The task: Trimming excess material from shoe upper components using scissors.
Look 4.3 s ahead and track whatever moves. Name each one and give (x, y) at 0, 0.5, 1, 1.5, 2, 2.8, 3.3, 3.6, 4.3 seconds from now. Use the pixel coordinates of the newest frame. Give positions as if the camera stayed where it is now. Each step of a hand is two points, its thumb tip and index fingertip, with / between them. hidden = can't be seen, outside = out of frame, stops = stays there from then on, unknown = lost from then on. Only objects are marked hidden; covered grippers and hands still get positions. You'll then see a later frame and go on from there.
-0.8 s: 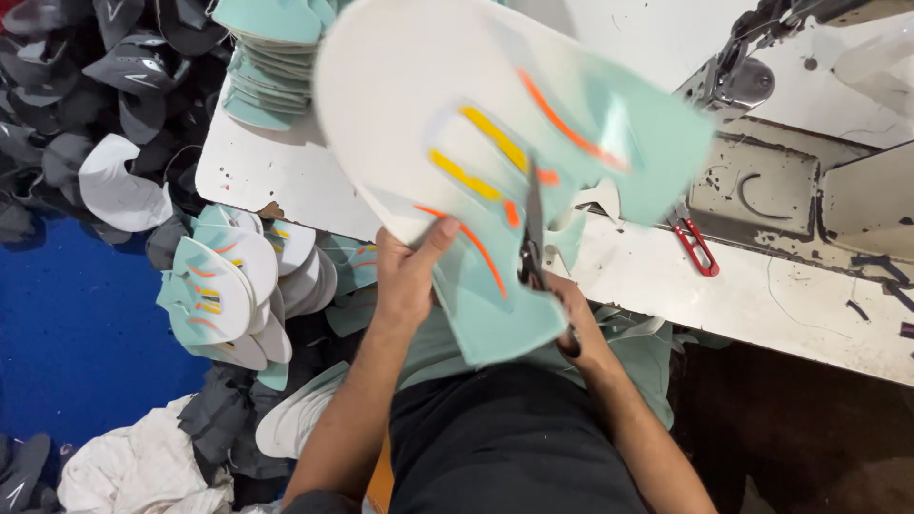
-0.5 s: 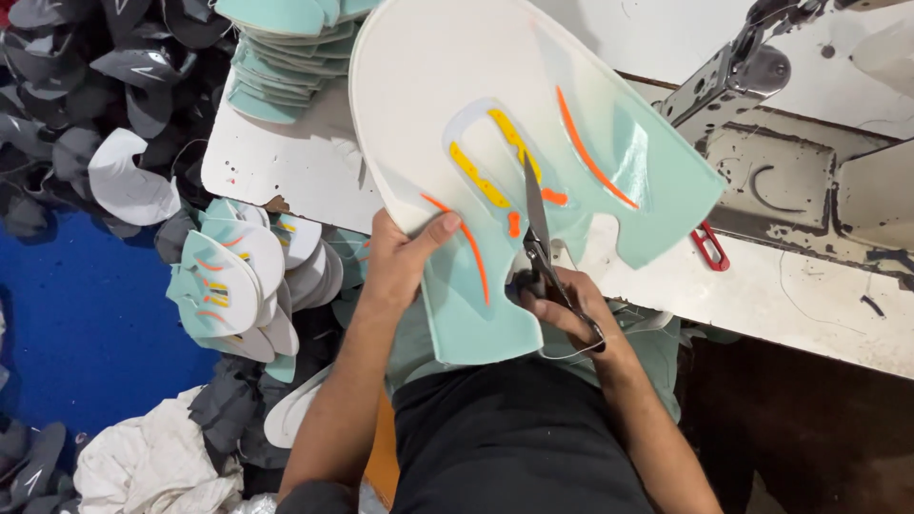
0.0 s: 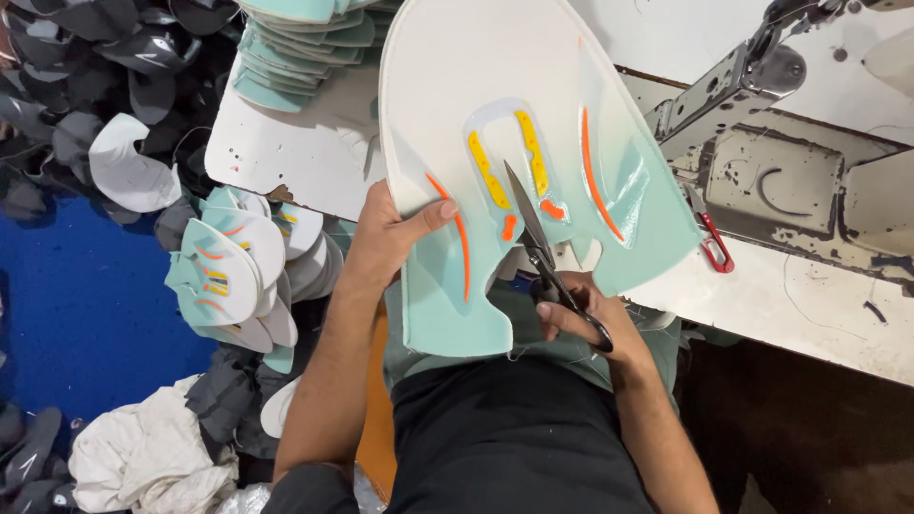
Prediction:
white and mint shoe upper with orange and yellow stripes: (507, 168) (499, 172) (508, 185) (516, 194) (532, 203) (511, 231) (527, 198) (538, 208) (529, 181)
large black-handled scissors: (541, 257) (528, 253) (520, 263) (527, 265) (541, 263) (520, 255) (515, 241) (519, 251) (520, 253)
left hand: (450, 204)/(456, 188) (443, 181)/(440, 154) (456, 189)/(438, 137) (462, 200)/(448, 163) (461, 206)/(461, 179) (429, 227)/(435, 202) (444, 246)/(436, 200) (448, 240)/(436, 194) (455, 241)/(442, 190)
right hand: (540, 310)/(548, 319) (522, 303)/(540, 320) (535, 324)/(493, 302) (513, 308)/(517, 316) (525, 305)/(513, 296) (495, 308)/(489, 294) (495, 308)/(495, 309) (489, 301)/(491, 311) (504, 307)/(501, 314)

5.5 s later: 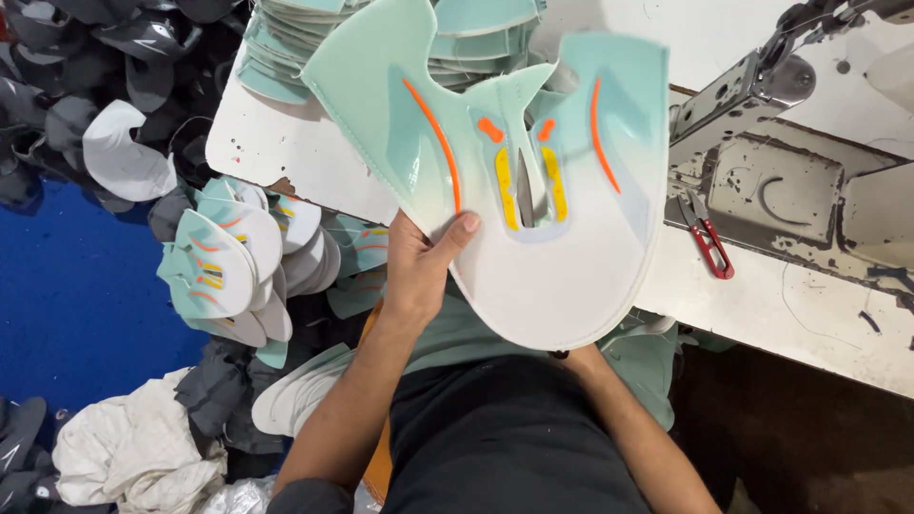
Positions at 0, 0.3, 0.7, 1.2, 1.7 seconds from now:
white and mint shoe upper with orange and yellow stripes: (521, 193) (532, 202) (543, 224) (551, 240) (555, 258)
large black-handled scissors: (533, 250) hidden hidden hidden (553, 240)
left hand: (473, 219)/(469, 192) (485, 226)/(484, 200) (489, 228)/(489, 200) (495, 231)/(499, 207) (495, 238)/(502, 220)

